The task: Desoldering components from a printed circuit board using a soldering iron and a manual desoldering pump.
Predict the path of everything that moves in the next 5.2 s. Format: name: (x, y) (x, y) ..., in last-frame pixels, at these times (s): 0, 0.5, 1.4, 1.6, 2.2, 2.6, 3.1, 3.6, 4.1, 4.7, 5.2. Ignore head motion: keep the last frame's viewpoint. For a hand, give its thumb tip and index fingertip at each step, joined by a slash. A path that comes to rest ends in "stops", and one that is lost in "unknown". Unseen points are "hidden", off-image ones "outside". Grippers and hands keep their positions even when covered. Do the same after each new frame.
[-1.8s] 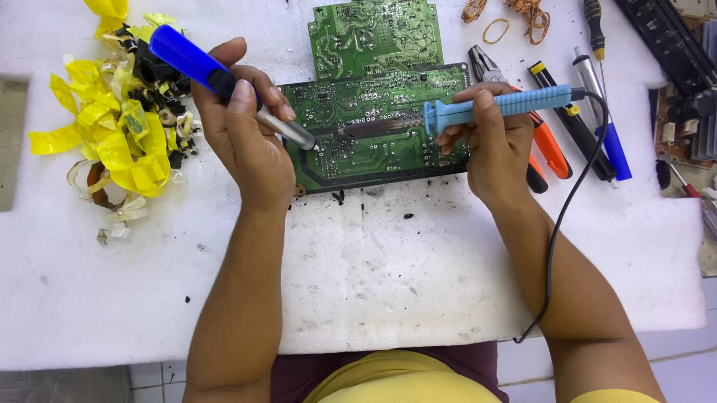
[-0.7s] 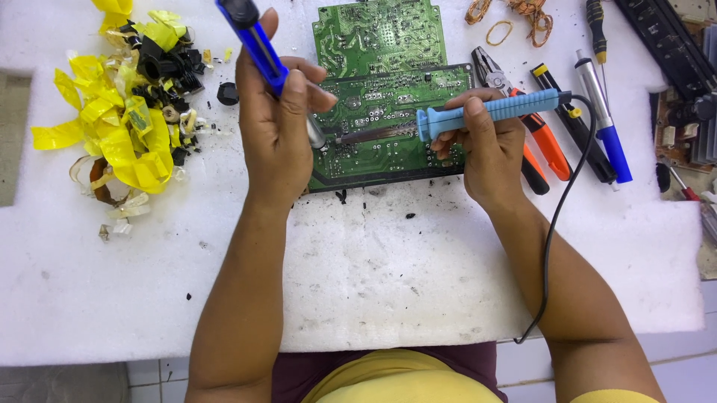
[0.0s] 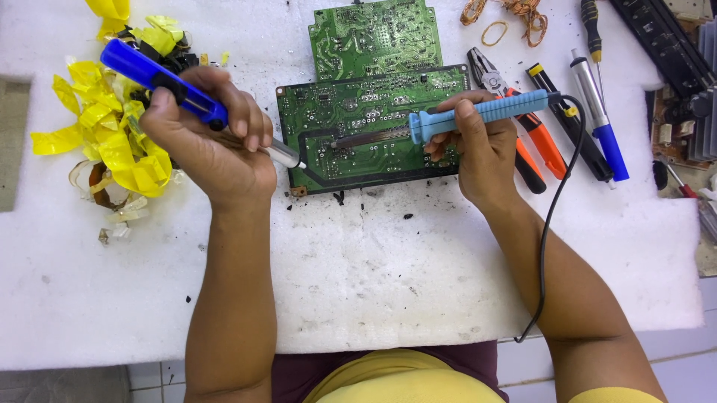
blue and silver desoldering pump: (208, 111) (223, 101) (303, 92) (251, 106) (208, 106) (216, 99) (252, 79) (282, 64) (287, 61) (329, 54) (259, 74)
light blue soldering iron: (439, 123) (441, 123) (469, 100) (484, 91) (474, 95) (469, 99) (470, 103) stops
left hand: (163, 97)/(227, 85) (201, 92)/(220, 63) (328, 100)/(324, 55) (187, 114)/(272, 108) (194, 91)/(182, 37) (207, 89)/(197, 52) (263, 70)/(244, 34) (298, 54)/(281, 21) (305, 55)/(290, 20) (352, 54)/(331, 2) (208, 48)/(292, 104)
right hand: (462, 105)/(443, 113) (464, 104)/(444, 113) (504, 81)/(478, 90) (521, 71)/(490, 83) (511, 75)/(483, 84) (500, 79)/(475, 89) (496, 81)/(475, 91) (495, 81)/(481, 87) (498, 80)/(483, 89) (502, 78)/(481, 89) (504, 79)/(483, 89)

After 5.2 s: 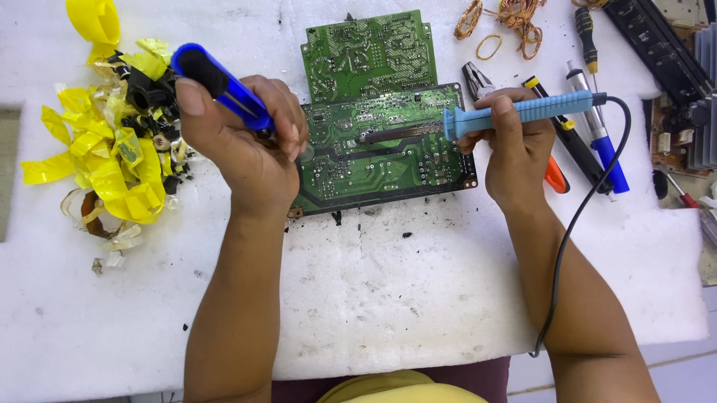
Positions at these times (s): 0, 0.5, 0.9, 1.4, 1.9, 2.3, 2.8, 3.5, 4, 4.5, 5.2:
blue and silver desoldering pump: (249, 110) (236, 96) (270, 89) (303, 82) (286, 83) (227, 98) (201, 92) (227, 89) (273, 64) (207, 99) (197, 87)
light blue soldering iron: (472, 121) (474, 121) (475, 122) (472, 122) (471, 122) (464, 128) (420, 146) (433, 139) (427, 142) (416, 150) (407, 156)
left hand: (194, 90)/(285, 135) (221, 89)/(224, 36) (263, 84)/(275, 54) (333, 84)/(319, 49) (283, 81)/(308, 67) (186, 79)/(252, 72) (190, 84)/(176, 36) (216, 80)/(221, 45) (292, 61)/(279, 20) (110, 95)/(234, 118) (184, 76)/(187, 42)
right hand: (501, 98)/(479, 107) (505, 97)/(481, 108) (504, 99)/(482, 109) (499, 99)/(480, 107) (498, 100)/(480, 108) (493, 108)/(474, 114) (438, 145)/(433, 133) (453, 134)/(446, 125) (445, 139)/(440, 129) (434, 150)/(425, 136) (429, 155)/(419, 142)

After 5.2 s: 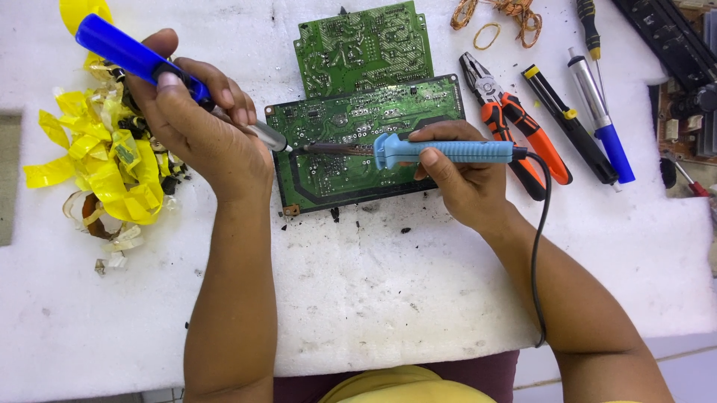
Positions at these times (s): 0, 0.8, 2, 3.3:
blue and silver desoldering pump: (188, 87) (259, 65) (190, 83) (272, 63)
left hand: (174, 77)/(176, 42) (280, 62)/(274, 33) (165, 60)/(181, 14) (291, 61)/(278, 18)
right hand: (425, 150)/(416, 137) (436, 142)/(428, 128) (429, 146)/(419, 131) (437, 143)/(428, 129)

